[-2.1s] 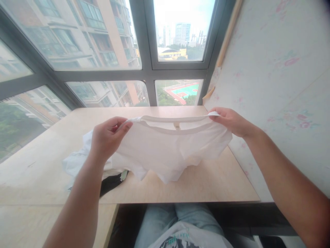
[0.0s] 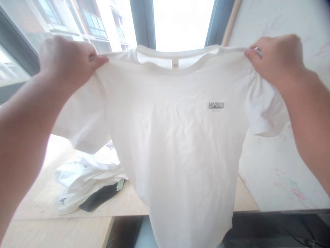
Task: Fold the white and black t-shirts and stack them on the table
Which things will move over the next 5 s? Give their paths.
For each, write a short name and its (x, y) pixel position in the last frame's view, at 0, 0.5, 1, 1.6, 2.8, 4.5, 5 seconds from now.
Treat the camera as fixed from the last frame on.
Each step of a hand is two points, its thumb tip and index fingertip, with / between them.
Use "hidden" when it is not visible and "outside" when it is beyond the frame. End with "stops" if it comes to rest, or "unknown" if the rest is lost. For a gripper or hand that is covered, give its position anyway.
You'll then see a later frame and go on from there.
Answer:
white t-shirt with small chest logo: (178, 148) (180, 160) (179, 163) (177, 155) (178, 149) hidden (171, 72)
right hand: (265, 45)/(256, 65) (197, 110)/(195, 108) (188, 142)/(187, 137) (200, 152)/(198, 148) (224, 162)/(220, 158) unknown

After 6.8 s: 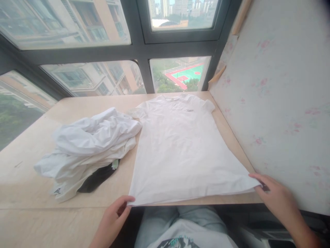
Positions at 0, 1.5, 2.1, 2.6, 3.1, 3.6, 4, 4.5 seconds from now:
white t-shirt with small chest logo: (181, 145) (175, 146) (173, 143) (177, 145) (176, 142) (175, 140) stops
left hand: (129, 205)/(132, 202) (146, 124)/(142, 117) (146, 112)/(144, 108) (158, 118)/(156, 112) stops
right hand: (257, 186)/(250, 178) (200, 149)/(199, 141) (200, 141)/(200, 136) (210, 100)/(209, 103) (214, 102)/(214, 98) (209, 104)/(209, 101) (195, 106)/(196, 102) (213, 106)/(215, 103)

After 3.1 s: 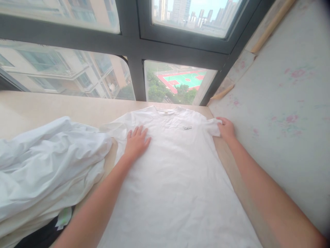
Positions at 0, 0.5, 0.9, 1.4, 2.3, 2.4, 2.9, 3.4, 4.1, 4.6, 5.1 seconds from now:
white t-shirt with small chest logo: (170, 171) (170, 170) (169, 169) (169, 168) (167, 166) (167, 166) (167, 165) (167, 164) (167, 168) stops
left hand: (149, 138)/(147, 130) (148, 138)/(147, 130) (148, 138)/(147, 130) (148, 136)/(146, 129) (145, 134)/(143, 127) stops
right hand: (218, 124)/(217, 118) (212, 125)/(211, 121) (195, 124)/(196, 119) (216, 127)/(217, 123) (216, 132)/(214, 130) (217, 129)/(217, 127) (211, 119)/(208, 118) (207, 119)/(205, 116) (208, 132)/(208, 128) (216, 135)/(214, 136) (215, 133)/(213, 134)

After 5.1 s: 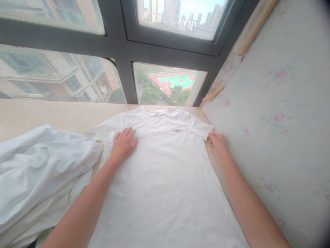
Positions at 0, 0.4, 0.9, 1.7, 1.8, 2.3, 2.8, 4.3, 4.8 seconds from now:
left hand: (136, 138)/(136, 131) (136, 138)/(135, 131) (136, 138)/(135, 131) (136, 138)/(135, 131) (136, 139)/(136, 131) (136, 140)/(136, 133) (105, 133)/(103, 127) (102, 146)/(101, 147) (112, 153)/(111, 144)
right hand: (209, 134)/(207, 135) (207, 132)/(207, 130) (204, 140)/(203, 137) (209, 126)/(207, 126) (210, 125)/(207, 125) (192, 128)/(194, 123) (178, 140)/(175, 134) stops

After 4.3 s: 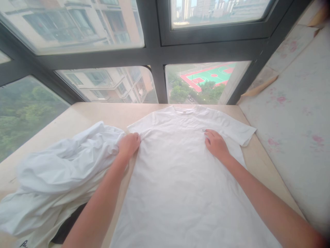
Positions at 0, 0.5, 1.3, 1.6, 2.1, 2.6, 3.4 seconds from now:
white t-shirt with small chest logo: (183, 172) (184, 173) (189, 176) (188, 174) (186, 177) (189, 172) (188, 172)
left hand: (139, 136)/(139, 137) (146, 143)/(146, 135) (131, 207)/(132, 192) (124, 238)/(127, 235) (116, 232)/(120, 223) (138, 131)/(135, 128) (131, 135)/(133, 135)
right hand: (207, 139)/(204, 133) (208, 139)/(204, 134) (141, 128)/(138, 121) (142, 117)/(141, 118) (144, 117)/(143, 115) (157, 119)/(155, 119) (156, 119)/(154, 120)

